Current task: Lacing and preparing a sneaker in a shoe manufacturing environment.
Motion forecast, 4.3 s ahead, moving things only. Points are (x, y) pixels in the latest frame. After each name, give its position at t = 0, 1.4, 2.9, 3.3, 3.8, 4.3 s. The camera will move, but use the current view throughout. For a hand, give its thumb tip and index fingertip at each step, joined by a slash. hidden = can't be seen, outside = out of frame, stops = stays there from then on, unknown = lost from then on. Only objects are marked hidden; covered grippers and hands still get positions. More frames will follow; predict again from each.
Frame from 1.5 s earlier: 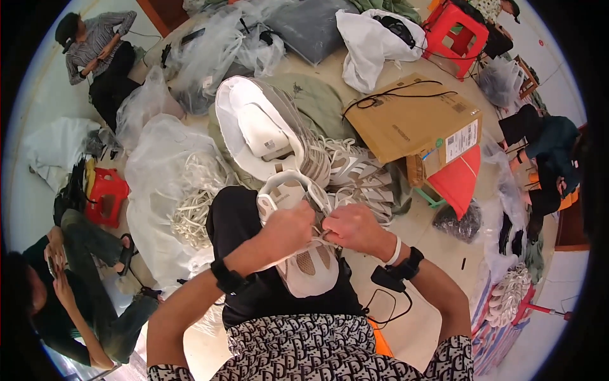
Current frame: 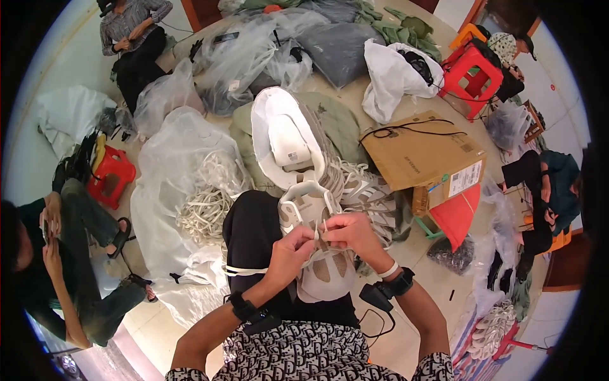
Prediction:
left hand: (315, 242)/(315, 241) (306, 210)/(309, 216) (338, 311)/(343, 286) (333, 308)/(341, 289) (302, 257)/(299, 254) (303, 251)/(308, 239)
right hand: (326, 234)/(328, 236) (318, 228)/(310, 213) (425, 62)/(411, 58) (512, 60)/(503, 66) (495, 91)/(487, 92) (471, 118)/(467, 115)

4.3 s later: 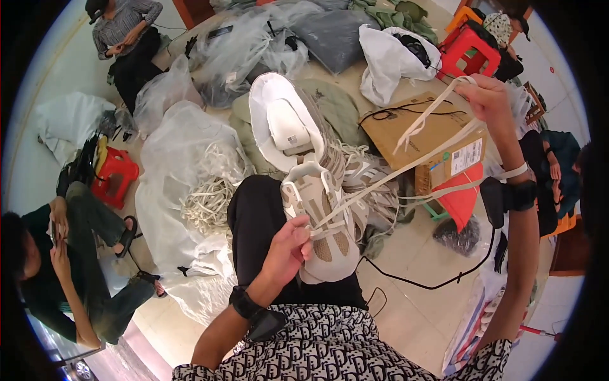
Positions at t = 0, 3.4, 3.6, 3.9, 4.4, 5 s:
flat off-white shoelace: (329, 221) (333, 217) (311, 234) (310, 236) (299, 243) (303, 232)
left hand: (305, 232)/(309, 220) (114, 185)/(125, 188) (104, 188)/(109, 189) (83, 204)/(87, 202) (61, 234)/(66, 230) (96, 197)/(108, 195)

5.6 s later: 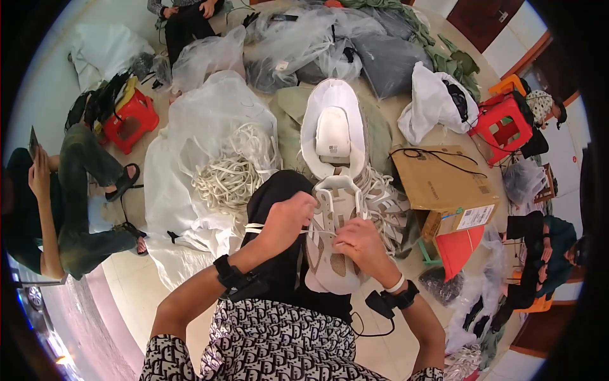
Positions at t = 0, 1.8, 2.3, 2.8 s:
left hand: (308, 210)/(314, 205) (323, 239)/(323, 235) (323, 246)/(326, 242) (320, 249)/(331, 238)
right hand: (341, 245)/(340, 243) (333, 251)/(336, 248) stops

